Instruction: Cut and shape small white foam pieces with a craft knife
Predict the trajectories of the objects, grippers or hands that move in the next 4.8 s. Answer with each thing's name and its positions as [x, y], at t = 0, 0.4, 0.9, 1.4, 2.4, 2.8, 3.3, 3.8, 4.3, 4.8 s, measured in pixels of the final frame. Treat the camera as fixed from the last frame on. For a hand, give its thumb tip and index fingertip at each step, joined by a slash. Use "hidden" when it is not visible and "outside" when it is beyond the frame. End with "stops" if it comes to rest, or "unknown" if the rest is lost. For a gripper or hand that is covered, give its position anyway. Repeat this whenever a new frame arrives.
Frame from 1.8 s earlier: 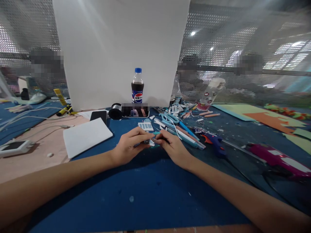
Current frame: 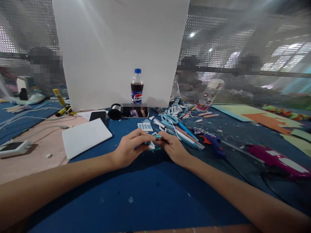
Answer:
small white foam piece: [152, 144] [152, 145] [150, 137] [148, 136] [153, 141] [151, 145] [146, 137] [144, 137] stops
slim craft knife: [158, 137] [159, 138] [161, 137] [159, 142] [164, 139] [161, 142] [155, 139] [152, 140] stops
left hand: [150, 144]/[157, 140] [149, 144]/[157, 140] [147, 140]/[153, 133] [146, 141]/[152, 130] [152, 148]/[158, 134] [150, 148]/[155, 137] [149, 144]/[149, 134] [144, 144]/[143, 136] stops
right hand: [158, 139]/[160, 145] [157, 140]/[160, 145] [158, 140]/[156, 141] [153, 144]/[151, 141] [156, 139]/[156, 141] [154, 142]/[154, 145] stops

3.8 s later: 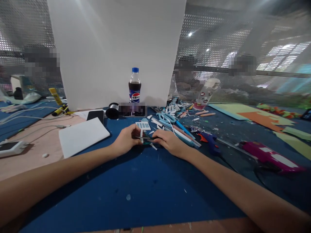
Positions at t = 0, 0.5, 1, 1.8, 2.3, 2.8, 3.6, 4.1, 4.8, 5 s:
slim craft knife: [150, 138] [149, 139] [149, 139] [149, 138] [149, 138] [149, 139] [150, 141] [150, 141] [150, 140] [156, 135]

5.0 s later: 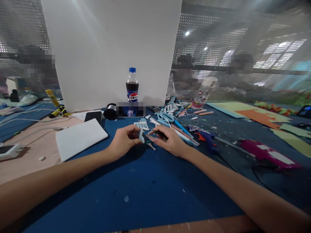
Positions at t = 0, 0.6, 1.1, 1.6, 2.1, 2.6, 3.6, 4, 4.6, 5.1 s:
slim craft knife: [154, 135] [150, 142] [148, 143] [158, 132] [150, 139] [148, 139] [148, 140] stops
left hand: [143, 141]/[142, 134] [140, 142]/[145, 136] [142, 141]/[145, 137] [141, 141]/[141, 137] [141, 139]/[137, 138] [139, 139]/[138, 136] [142, 141]/[140, 138] [142, 140]/[140, 138] [142, 140]/[139, 138] [143, 141]/[139, 140]
right hand: [151, 138]/[152, 136] [148, 145]/[145, 143] [148, 145]/[145, 148] [152, 131]/[158, 139] [152, 136]/[156, 143] [151, 137]/[156, 144] [150, 138]/[156, 144] stops

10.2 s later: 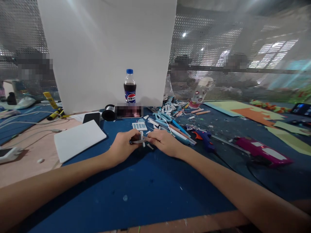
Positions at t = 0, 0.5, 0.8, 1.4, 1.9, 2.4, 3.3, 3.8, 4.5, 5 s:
slim craft knife: [145, 140] [145, 141] [146, 141] [150, 134] [145, 140] [146, 142] [147, 138] [147, 140] [157, 130] [150, 138]
right hand: [148, 138]/[153, 144] [148, 138]/[153, 144] [148, 138]/[151, 144] [149, 135]/[149, 139] [146, 145]/[142, 145] [147, 146]/[143, 144] [147, 144]/[145, 143] [147, 145]/[144, 146] [149, 133]/[149, 133] [145, 141]/[145, 144]

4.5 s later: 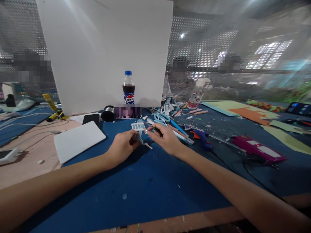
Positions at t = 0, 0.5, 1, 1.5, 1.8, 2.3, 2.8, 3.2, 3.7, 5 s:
slim craft knife: [155, 129] [148, 138] [147, 137] [147, 137] [146, 140] [149, 129] [148, 131] [148, 131] [148, 133] [147, 137]
left hand: [137, 141]/[139, 137] [141, 143]/[135, 142] [142, 142]/[138, 129] [139, 141]/[143, 137] [143, 143]/[145, 139] [142, 141]/[145, 134] [142, 139]/[144, 132] [141, 139]/[144, 132] [142, 140]/[145, 137] [142, 140]/[144, 139]
right hand: [147, 132]/[148, 133] [144, 141]/[144, 144] [145, 140]/[144, 142] [144, 139]/[146, 144] [144, 142]/[146, 147] [150, 132]/[155, 143] [149, 133]/[156, 143] [149, 133]/[156, 143] [148, 133]/[156, 145] [146, 136]/[154, 148]

